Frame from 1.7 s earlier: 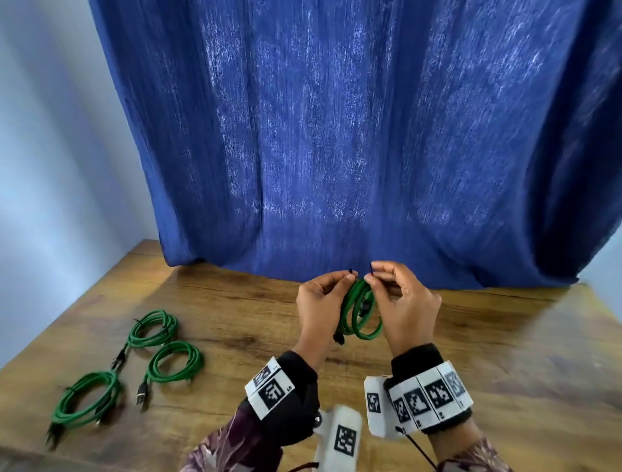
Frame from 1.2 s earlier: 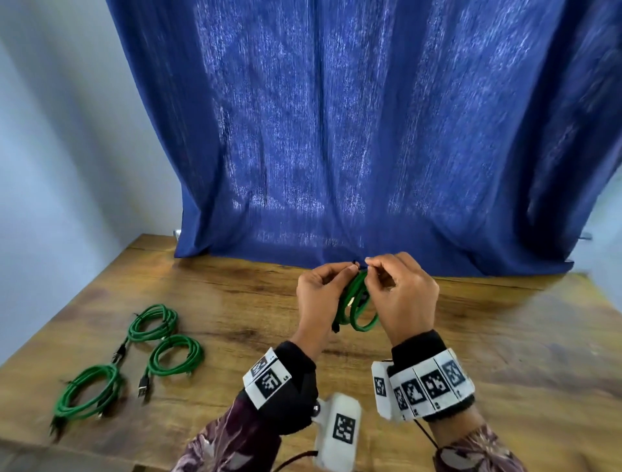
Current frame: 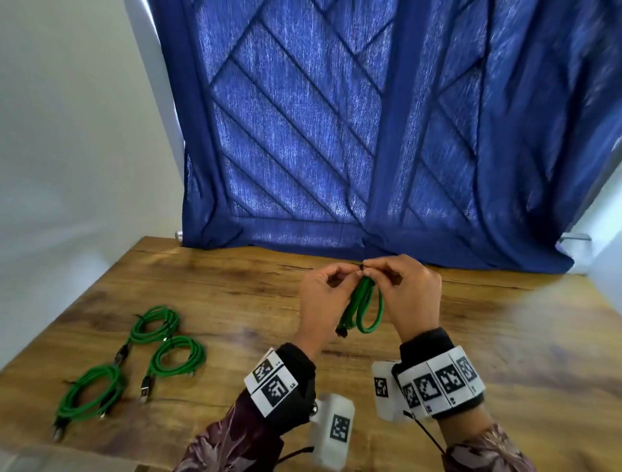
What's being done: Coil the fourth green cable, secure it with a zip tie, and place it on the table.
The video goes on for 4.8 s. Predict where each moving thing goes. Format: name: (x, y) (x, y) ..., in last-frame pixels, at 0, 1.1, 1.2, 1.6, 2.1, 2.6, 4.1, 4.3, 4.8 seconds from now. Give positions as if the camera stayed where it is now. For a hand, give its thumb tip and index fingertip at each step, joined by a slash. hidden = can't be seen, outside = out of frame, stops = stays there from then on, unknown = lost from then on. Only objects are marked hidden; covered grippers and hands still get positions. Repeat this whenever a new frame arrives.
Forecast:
coiled green cable: (362, 305) (370, 311) (372, 313) (366, 301) (359, 293) (297, 297) (210, 315) stops
left hand: (358, 272)/(364, 269) (351, 264)/(352, 266) (350, 264)/(352, 266) (336, 259)/(338, 261) (332, 258)/(343, 265) (273, 297)/(274, 296) (183, 300)/(193, 300) (174, 313)/(185, 309) (144, 407)/(148, 401)
right hand: (366, 269)/(365, 264) (365, 278)/(369, 279) (365, 280)/(367, 281) (372, 280)/(371, 274) (381, 286)/(371, 286) (319, 288)/(322, 287) (250, 311)/(252, 309) (249, 326)/(246, 322) (235, 431)/(237, 431)

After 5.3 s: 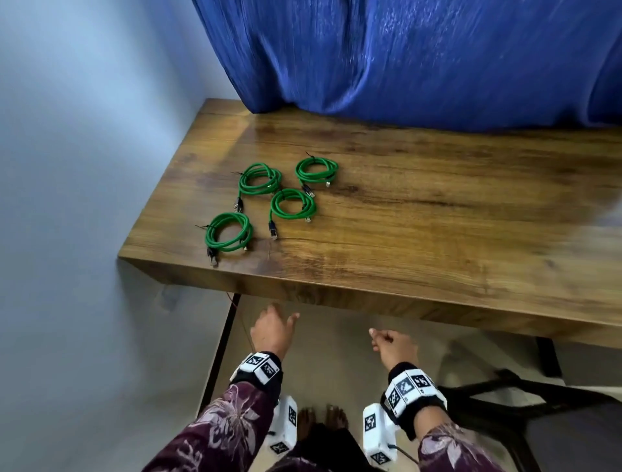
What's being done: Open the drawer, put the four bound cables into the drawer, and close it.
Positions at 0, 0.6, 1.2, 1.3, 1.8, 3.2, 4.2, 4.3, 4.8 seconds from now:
wooden drawer: (316, 295) (316, 295) (316, 295) (316, 295) (316, 295) (316, 295) (281, 335) stops
left hand: (297, 311)/(280, 310) (304, 313)/(286, 300) (279, 300)/(282, 295) (278, 299)/(282, 296) (270, 295)/(281, 298) (227, 318)/(222, 325) (248, 354)/(243, 341) (245, 362)/(241, 348) (210, 299)/(211, 293)
right hand: (369, 327)/(370, 339) (359, 317)/(360, 312) (361, 313)/(364, 309) (361, 313)/(364, 309) (368, 312)/(361, 306) (412, 353)/(426, 359) (379, 377)/(380, 369) (377, 387)/(379, 377) (370, 329)/(374, 334)

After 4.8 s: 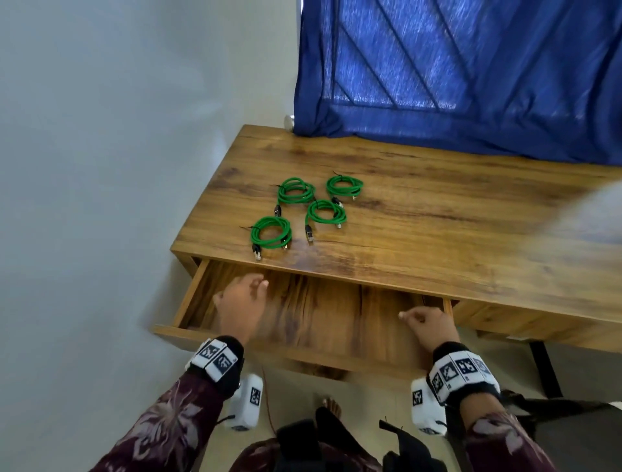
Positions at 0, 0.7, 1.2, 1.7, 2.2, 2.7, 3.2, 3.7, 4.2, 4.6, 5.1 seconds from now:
coiled green cable: (271, 233) (271, 233) (274, 232) (281, 242) (309, 285) (334, 311) (347, 313) stops
coiled green cable: (327, 212) (327, 212) (327, 216) (340, 225) (371, 285) (395, 319) (397, 320) (397, 325) (394, 318) stops
left hand: (264, 283)/(263, 280) (260, 234)/(241, 235) (261, 233)/(254, 239) (268, 238)/(265, 242) (297, 277)/(290, 277) (323, 301)/(316, 299) (338, 306)/(327, 303) (337, 312)/(324, 310) (341, 279)/(339, 289) (299, 218)/(289, 211) (273, 189)/(265, 199)
right hand: (400, 315)/(402, 322) (341, 207)/(353, 227) (332, 223)/(340, 227) (347, 229)/(353, 237) (384, 290)/(389, 293) (404, 327)/(409, 332) (405, 324)/(417, 329) (408, 325)/(419, 329) (409, 291)/(404, 298) (391, 236)/(391, 244) (359, 188)/(363, 204)

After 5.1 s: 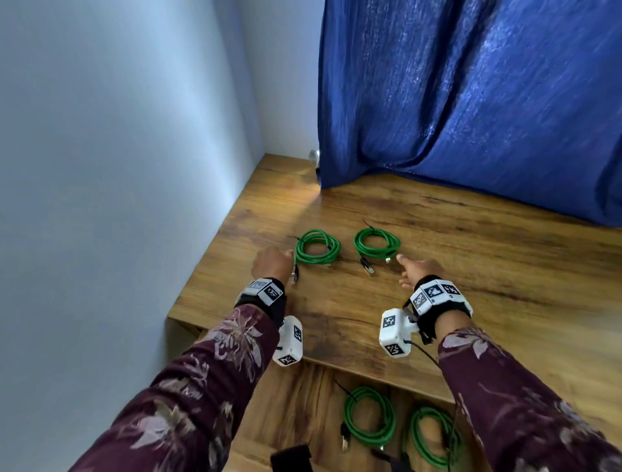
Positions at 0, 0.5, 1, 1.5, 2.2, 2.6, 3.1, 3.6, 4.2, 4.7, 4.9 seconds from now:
coiled green cable: (376, 243) (377, 243) (376, 253) (354, 276) (310, 378) (310, 400) (314, 386) (311, 391) (310, 399) stops
coiled green cable: (317, 247) (318, 247) (313, 251) (285, 280) (254, 378) (249, 381) (254, 369) (253, 375) (248, 384) stops
left hand: (289, 250)/(279, 258) (300, 243)/(293, 254) (299, 254)/(291, 257) (275, 278)/(270, 289) (241, 370)/(230, 376) (236, 376)/(224, 381) (240, 361)/(228, 364) (236, 367)/(226, 361) (248, 358)/(244, 357) (272, 411)/(272, 390) (298, 465)/(296, 423)
right hand: (395, 253)/(399, 275) (381, 241)/(388, 259) (384, 262)/(385, 263) (367, 288)/(370, 288) (325, 387)/(330, 385) (324, 409)/(333, 408) (325, 397)/(332, 397) (321, 401)/(331, 407) (331, 388)/(338, 392) (335, 429)/(346, 424) outside/(344, 456)

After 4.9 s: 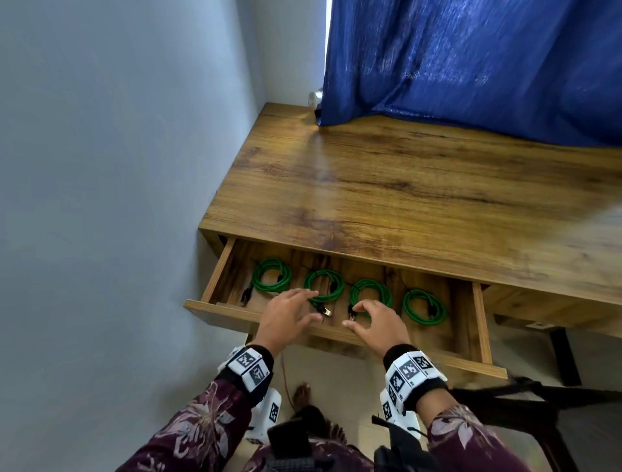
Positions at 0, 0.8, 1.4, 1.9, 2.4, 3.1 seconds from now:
wooden drawer: (340, 311) (343, 304) (346, 289) (348, 275) (346, 269) (348, 266)
left hand: (319, 311)/(315, 287) (314, 318)/(313, 308) (320, 289)/(318, 240) (325, 267)/(330, 238) (327, 270)/(331, 245) (326, 270)/(329, 244)
right hand: (343, 319)/(353, 308) (375, 335)/(376, 325) (377, 299)/(389, 252) (377, 276)/(387, 240) (379, 272)/(385, 245) (382, 279)/(385, 253)

